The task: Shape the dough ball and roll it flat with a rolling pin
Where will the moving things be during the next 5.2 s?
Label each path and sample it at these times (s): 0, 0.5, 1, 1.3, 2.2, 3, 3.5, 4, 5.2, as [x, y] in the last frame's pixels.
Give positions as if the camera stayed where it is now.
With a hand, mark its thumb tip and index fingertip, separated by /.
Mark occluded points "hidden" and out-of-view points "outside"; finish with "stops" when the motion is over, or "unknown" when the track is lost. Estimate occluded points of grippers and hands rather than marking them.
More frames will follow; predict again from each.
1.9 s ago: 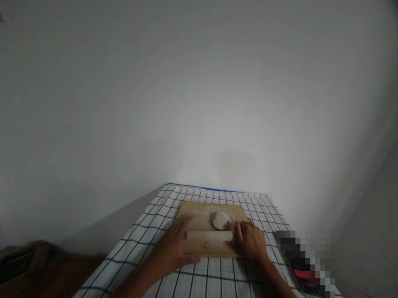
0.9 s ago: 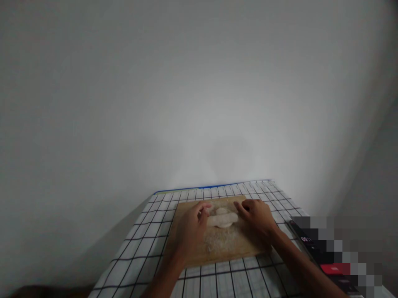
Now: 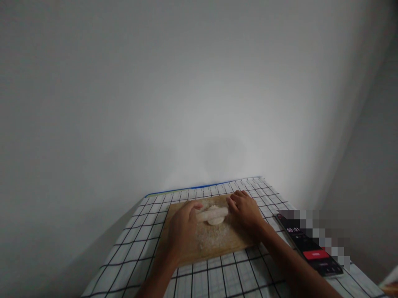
left hand: [193, 210]/[202, 207] [194, 210]/[202, 208] [191, 208]/[199, 204] [193, 207]/[201, 202] [192, 211]/[200, 210] [193, 212]/[201, 216] [191, 210]/[197, 214] [193, 214]/[197, 222] [190, 214]/[195, 219]
right hand: [229, 198]/[231, 206] [231, 204]/[228, 209] [227, 198]/[235, 210] [228, 192]/[232, 203] [231, 198]/[234, 208] [232, 203]/[237, 216] [229, 199]/[234, 212] stops

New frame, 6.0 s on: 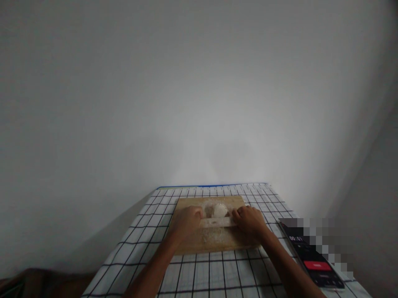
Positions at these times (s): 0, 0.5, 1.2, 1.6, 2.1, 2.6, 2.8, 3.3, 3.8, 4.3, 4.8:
wooden rolling pin: [216, 222] [216, 213] [219, 234] [224, 201] [218, 211] [219, 214] [219, 214] [219, 216] [219, 217] [219, 219] [221, 220]
white dough ball: [220, 211] [220, 215] [219, 213] [220, 219] stops
left hand: [197, 217]/[199, 224] [197, 206]/[201, 211] [208, 211]/[211, 209] [219, 228]/[224, 211] [198, 197]/[204, 193] [196, 206]/[206, 203] [198, 207]/[209, 205] [203, 211]/[211, 206] unknown
right hand: [235, 210]/[239, 220] [234, 200]/[237, 212] [236, 210]/[245, 225] [242, 194]/[245, 214] [235, 202]/[239, 217] [239, 210]/[239, 213] [239, 212]/[240, 214] [239, 214]/[240, 216] [238, 214]/[237, 216] [237, 212]/[241, 220] [235, 206]/[234, 209]

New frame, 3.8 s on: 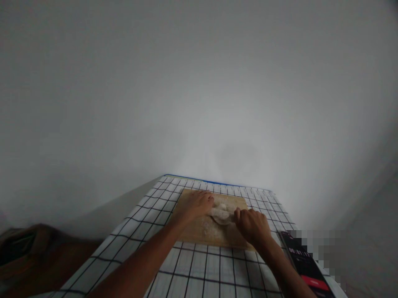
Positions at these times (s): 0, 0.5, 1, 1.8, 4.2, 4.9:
right hand: [240, 215]/[238, 217] [238, 212]/[241, 221] [238, 206]/[236, 208] [237, 206]/[234, 203] [238, 202]/[235, 198] [239, 202]/[235, 202]

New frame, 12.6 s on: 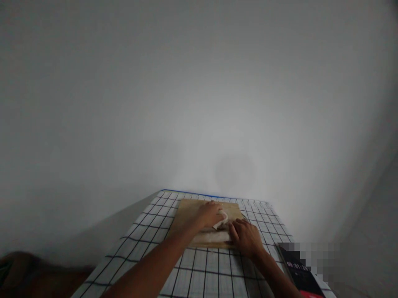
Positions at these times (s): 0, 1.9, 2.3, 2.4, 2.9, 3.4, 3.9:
wooden rolling pin: [214, 238] [223, 228] [224, 230] [224, 236] [223, 227] [225, 230] [220, 221]
white dough ball: [221, 219] [221, 237] [221, 238] [222, 235] stops
left hand: [225, 216]/[223, 211] [217, 216]/[216, 217] [213, 219]/[215, 214] [213, 224]/[216, 218] unknown
right hand: [231, 224]/[233, 234] [235, 216]/[237, 223] [238, 218]/[235, 222] [239, 226]/[235, 223] [234, 211]/[234, 217] [236, 217]/[233, 217] [232, 208]/[230, 212]

